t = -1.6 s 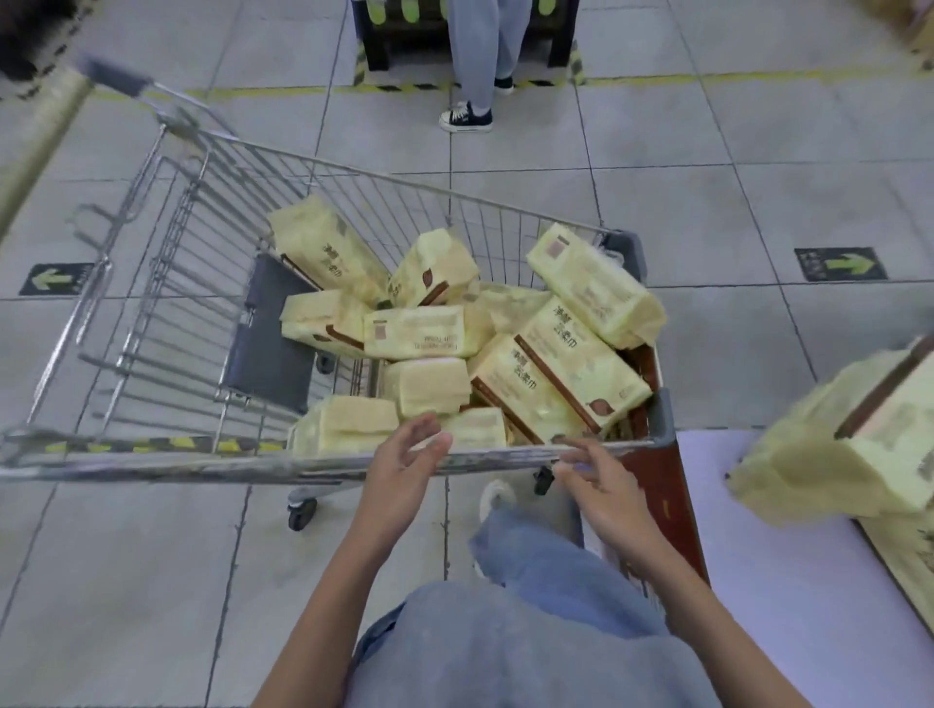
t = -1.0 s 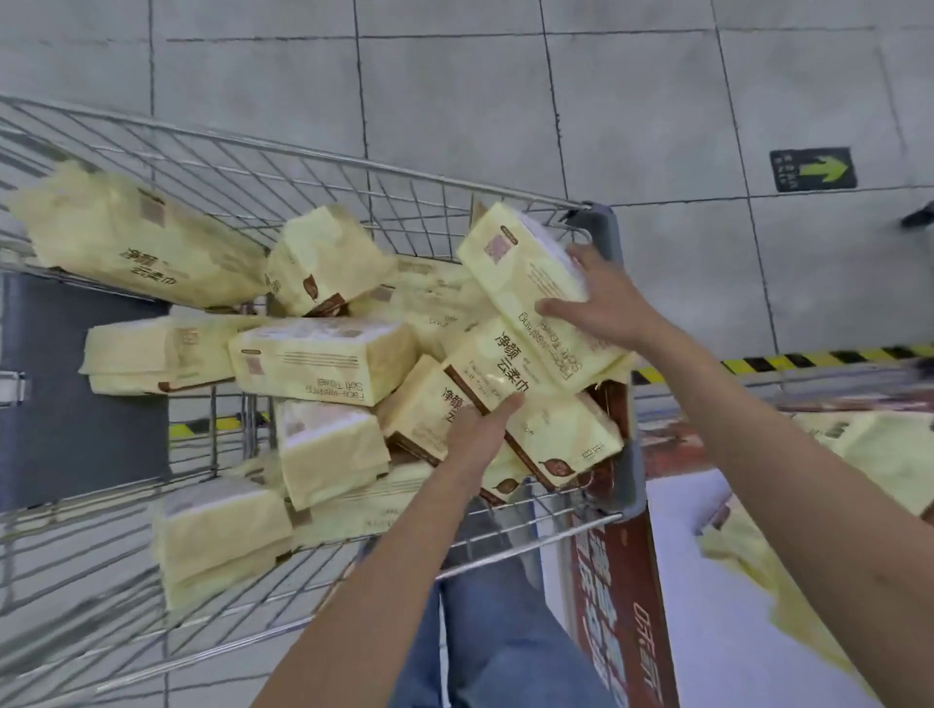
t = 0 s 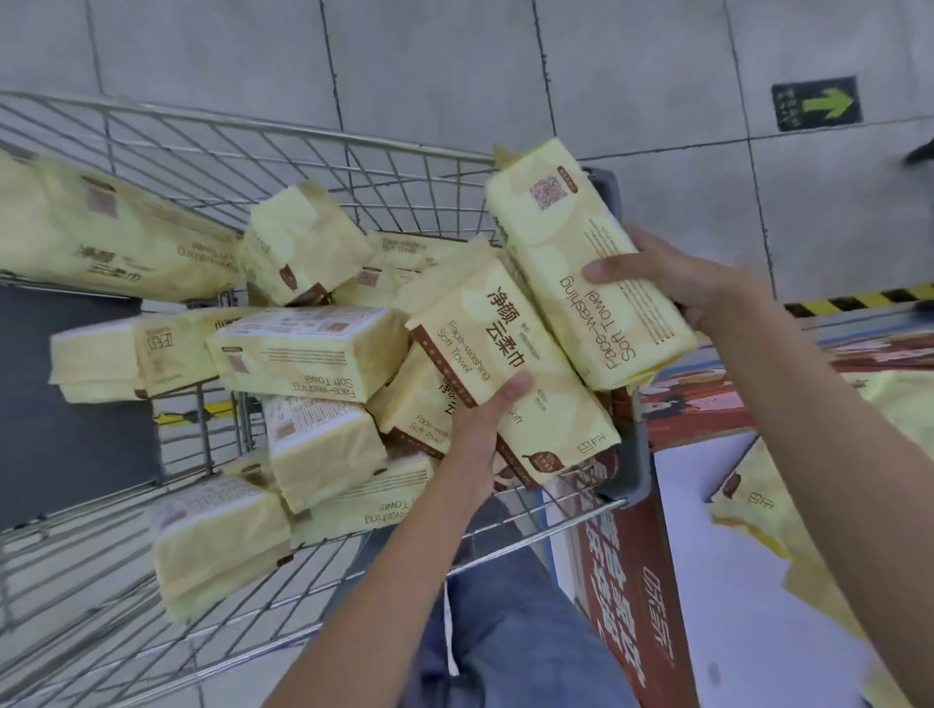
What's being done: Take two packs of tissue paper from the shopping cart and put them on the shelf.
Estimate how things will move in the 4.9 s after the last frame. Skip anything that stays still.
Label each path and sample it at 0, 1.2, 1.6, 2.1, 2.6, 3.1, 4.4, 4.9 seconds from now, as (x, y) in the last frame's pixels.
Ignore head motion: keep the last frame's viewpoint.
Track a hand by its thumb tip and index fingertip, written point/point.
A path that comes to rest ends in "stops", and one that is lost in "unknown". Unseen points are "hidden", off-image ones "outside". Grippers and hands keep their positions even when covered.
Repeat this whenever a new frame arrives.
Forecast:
yellow tissue pack: (588, 266) outside outside outside outside outside outside outside
yellow tissue pack: (511, 365) outside outside outside outside outside outside outside
left hand: (546, 379)/(507, 366) (342, 695)/(374, 578) outside outside outside outside outside outside
right hand: (581, 276)/(562, 247) outside outside outside outside outside outside outside

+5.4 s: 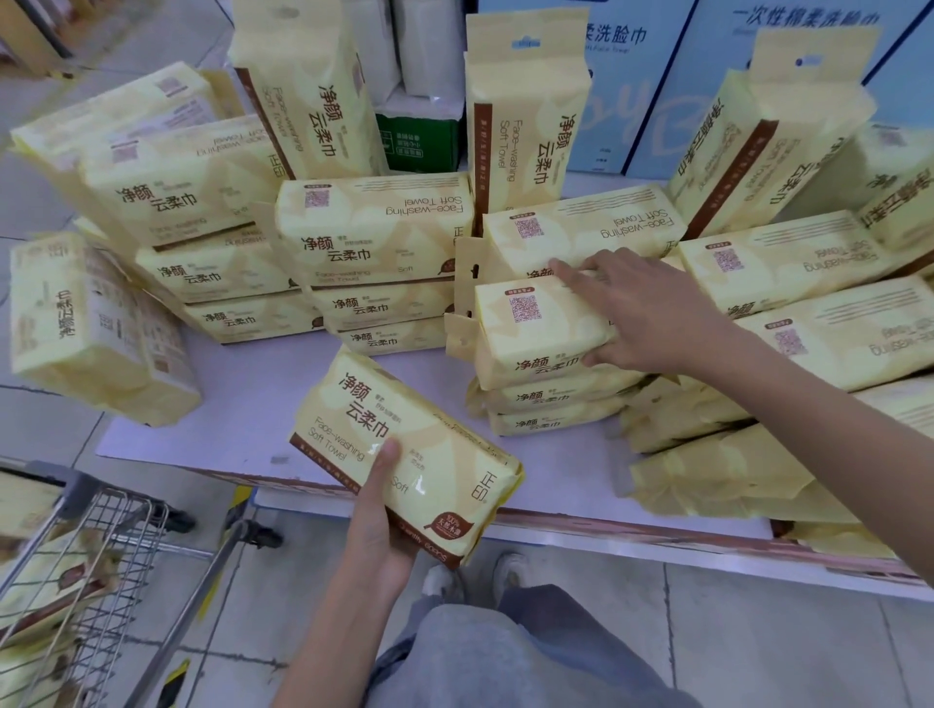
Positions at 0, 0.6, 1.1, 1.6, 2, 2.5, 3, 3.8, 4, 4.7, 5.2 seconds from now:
yellow tissue pack: (562, 324) (587, 320) stops
yellow tissue pack: (407, 455) (436, 463) (487, 463) (531, 467) (555, 457) (573, 453) (560, 447) stops
left hand: (402, 442)/(412, 433) (431, 449)/(451, 437) (518, 470)/(501, 458) (479, 453)/(475, 458) (510, 474)/(485, 464) (532, 464)/(501, 458) (511, 502)/(478, 492) outside outside outside outside
right hand: (579, 358)/(553, 249) (586, 363)/(630, 276) (560, 457)/(526, 487) (578, 464)/(582, 447) (593, 441)/(591, 451) (617, 432)/(600, 453) (579, 471)/(569, 488) (294, 672)/(288, 629) (217, 699)/(216, 659) outside outside

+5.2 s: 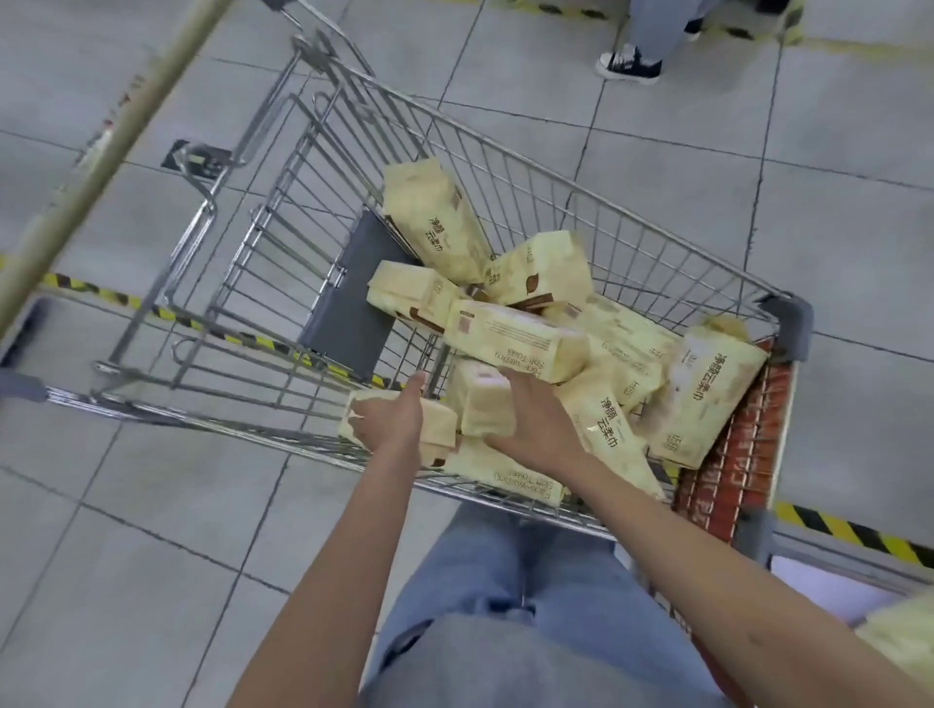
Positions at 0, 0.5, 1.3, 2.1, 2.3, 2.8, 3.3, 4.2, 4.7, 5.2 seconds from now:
yellow tissue pack: (485, 399) (478, 393) (529, 375) (692, 463) (685, 473) outside outside outside outside outside
yellow tissue pack: (401, 423) (405, 427) (430, 374) (518, 394) (502, 397) (568, 496) outside outside outside outside
left hand: (423, 369)/(367, 407) (418, 376)/(386, 414) (422, 371)/(413, 370) (506, 410)/(506, 395) (484, 405)/(489, 396) (541, 492)/(551, 494) outside outside outside outside
right hand: (480, 430)/(502, 363) (475, 446)/(487, 381) (521, 412)/(560, 353) (745, 489)/(762, 475) (737, 509)/(761, 503) outside outside outside outside outside

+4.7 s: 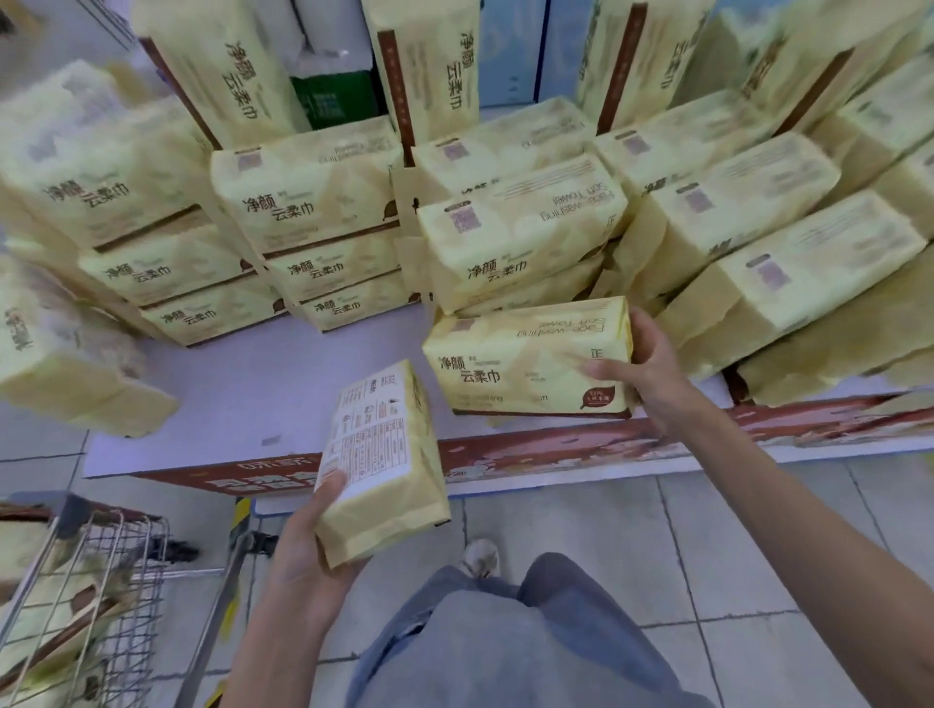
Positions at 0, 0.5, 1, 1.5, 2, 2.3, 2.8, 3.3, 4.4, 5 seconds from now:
yellow tissue pack: (528, 358) (517, 335) (531, 341) (545, 334) (589, 342) (589, 342) (589, 342) (589, 342) (589, 342) hidden
yellow tissue pack: (379, 463) (404, 444) (435, 434) (432, 438) (447, 446) (461, 422) (515, 327) (568, 288) (567, 284) hidden
left hand: (347, 471)/(361, 457) (379, 454)/(388, 437) (416, 444)/(423, 432) (412, 444)/(416, 434) (421, 430)/(435, 427) (412, 412)/(437, 411) (421, 348)/(418, 343) (533, 326)/(470, 292) (511, 504)/(477, 487) outside
right hand: (574, 381)/(592, 315) (579, 354)/(555, 285) (581, 363)/(558, 290) (577, 353)/(552, 289) (524, 482)/(469, 366) (490, 450)/(463, 371) (627, 370)/(584, 269) (631, 267)/(621, 264) (579, 463)/(558, 429) (384, 631)/(352, 593)

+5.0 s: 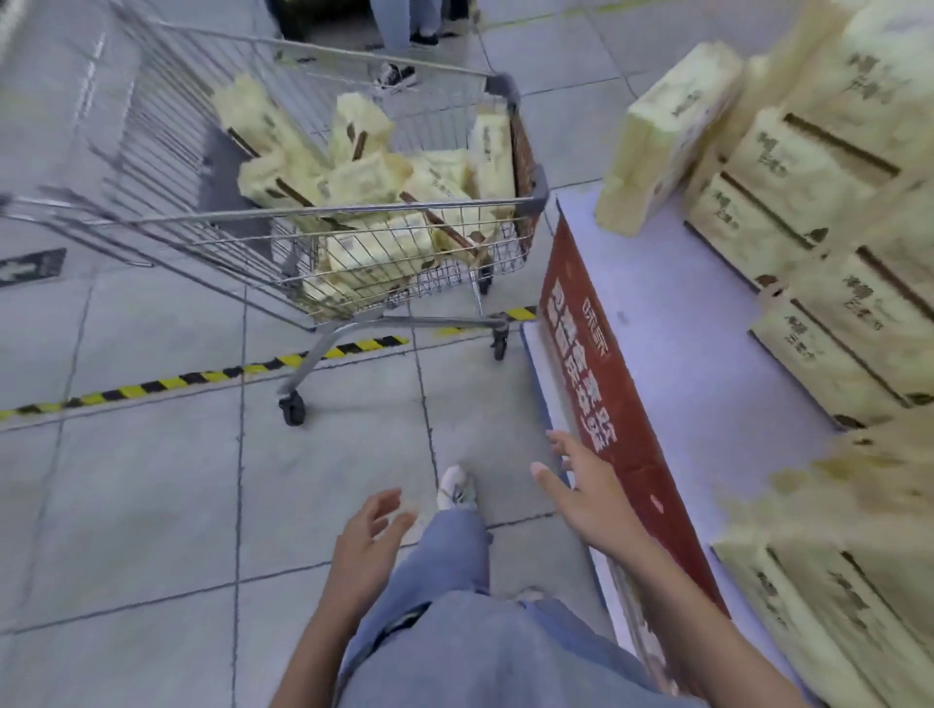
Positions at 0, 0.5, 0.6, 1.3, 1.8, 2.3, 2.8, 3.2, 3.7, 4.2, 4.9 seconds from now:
yellow tissue pack: (445, 204) (445, 204) (445, 204) (447, 184) (449, 211) (447, 186) (475, 86) (507, 26) (507, 156) (556, 307) (822, 244)
yellow tissue pack: (365, 181) (365, 181) (365, 181) (365, 181) (366, 186) (363, 172) (347, 119) (366, 94) (418, 106) (528, 180) (631, 256)
left hand: (410, 512)/(406, 491) (395, 274)/(396, 267) (404, 246)/(404, 241) (374, 122)/(362, 162) (379, 153)/(385, 182) (372, 146)/(377, 161) (347, 86)/(352, 101) (367, 72)/(374, 69) (407, 89)/(422, 99) (531, 160)/(544, 184) (651, 243)/(653, 260)
right hand: (530, 462)/(544, 427) (491, 310)/(504, 294) (494, 296)/(504, 283) (441, 155)/(454, 151) (433, 198)/(438, 193) (429, 183)/(444, 171) (459, 105)/(482, 86) (501, 16)/(525, 62) (511, 189)/(541, 182) (549, 329)/(592, 349) (745, 297)/(843, 311)

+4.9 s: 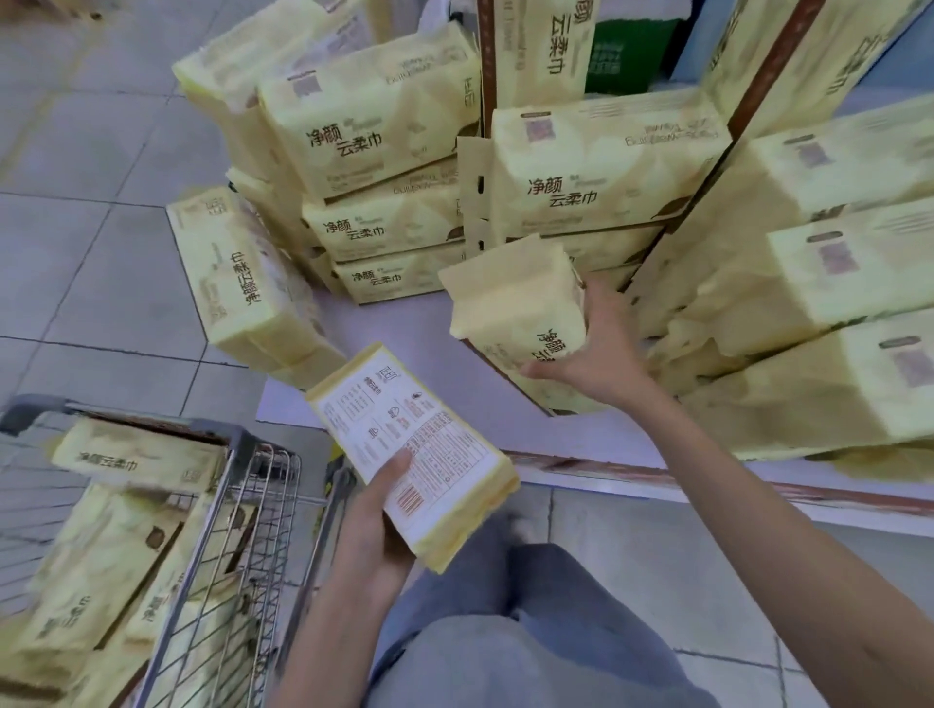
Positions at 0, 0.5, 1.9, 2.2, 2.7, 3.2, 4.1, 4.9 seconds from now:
yellow tissue pack: (528, 321) (554, 319) (587, 322) (587, 322) (587, 322) (587, 322) (587, 322) hidden
yellow tissue pack: (413, 453) (409, 407) (432, 399) (461, 352) (528, 321) (592, 287) (599, 289) hidden
left hand: (424, 452)/(429, 430) (413, 407)/(425, 395) (443, 382)/(455, 380) (487, 335)/(494, 343) (421, 296)/(383, 298) (523, 299)/(507, 286) (486, 351)/(475, 334) outside
right hand: (513, 367)/(560, 293) (543, 389)/(541, 315) (562, 312)/(583, 322) (479, 433)/(565, 310) (615, 326)/(611, 282) (642, 265)/(644, 262) (544, 357)/(539, 361) (328, 677)/(318, 637)

